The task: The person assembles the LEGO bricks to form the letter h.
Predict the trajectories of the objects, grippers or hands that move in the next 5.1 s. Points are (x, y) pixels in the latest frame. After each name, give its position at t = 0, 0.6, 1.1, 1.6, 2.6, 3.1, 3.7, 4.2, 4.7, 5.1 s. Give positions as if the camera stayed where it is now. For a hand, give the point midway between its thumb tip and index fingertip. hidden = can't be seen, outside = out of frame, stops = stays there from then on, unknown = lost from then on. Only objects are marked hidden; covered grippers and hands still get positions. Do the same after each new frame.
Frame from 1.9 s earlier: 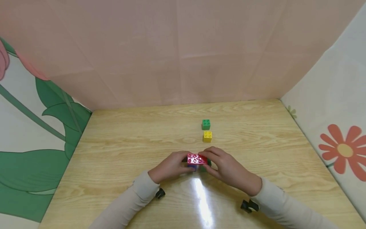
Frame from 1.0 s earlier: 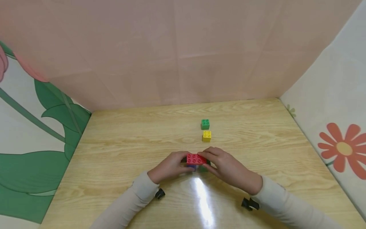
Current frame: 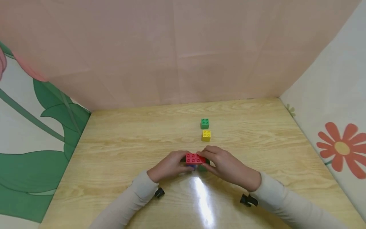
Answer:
yellow square brick: (206, 135) (206, 135) (206, 135) (206, 135) (206, 135) (206, 135) (207, 135) (205, 136) (201, 137) (197, 144)
right hand: (206, 161) (206, 161) (207, 161) (212, 148) (216, 135) (215, 135) (215, 135) (214, 136) (209, 138) (205, 145)

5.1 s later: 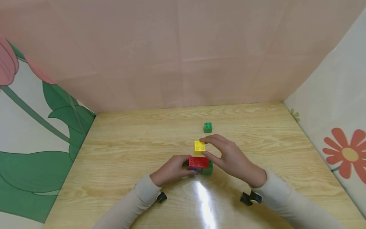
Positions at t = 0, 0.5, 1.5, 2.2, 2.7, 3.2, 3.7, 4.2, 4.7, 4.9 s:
yellow square brick: (200, 148) (197, 154) (195, 157) stops
right hand: (208, 148) (206, 154) (203, 158) stops

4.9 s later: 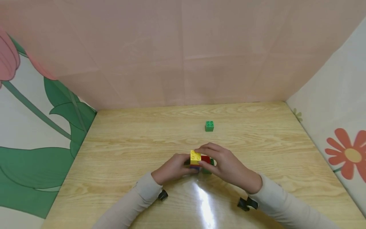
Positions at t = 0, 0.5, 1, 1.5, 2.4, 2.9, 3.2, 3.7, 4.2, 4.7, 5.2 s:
right hand: (203, 159) (203, 158) (203, 159) (203, 159) (203, 159) (203, 159) (208, 150) (215, 129) (217, 124) (217, 128) (217, 131)

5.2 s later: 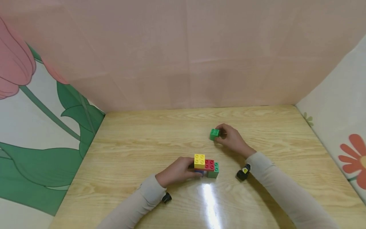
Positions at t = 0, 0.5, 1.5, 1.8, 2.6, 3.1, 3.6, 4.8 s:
small green square brick: (214, 134) (213, 136) (204, 140) (202, 144) (199, 155) stops
right hand: (222, 135) (219, 136) (211, 140) (210, 145) (207, 156) (206, 156) (206, 156) (208, 158)

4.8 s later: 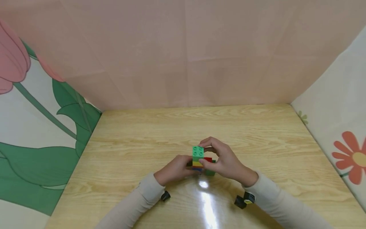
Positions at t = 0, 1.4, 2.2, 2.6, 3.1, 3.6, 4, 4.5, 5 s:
yellow square brick: (197, 163) (197, 163) (197, 163) (197, 163) (197, 163) (197, 163) (197, 163) (198, 156) (200, 143)
small green square brick: (198, 153) (198, 154) (199, 154) (198, 154) (198, 153) (198, 153) (198, 153) (198, 145) (198, 131)
long red brick: (208, 160) (208, 160) (208, 160) (208, 160) (208, 160) (208, 160) (208, 160) (206, 158) (205, 149)
tall green brick: (210, 172) (210, 172) (210, 172) (210, 172) (210, 172) (210, 172) (210, 172) (210, 169) (211, 162)
left hand: (209, 169) (209, 168) (209, 168) (210, 168) (210, 168) (197, 162) (196, 169) (198, 165) (201, 157)
right hand: (207, 155) (205, 156) (205, 156) (205, 156) (206, 154) (227, 160) (224, 173) (222, 169) (220, 157)

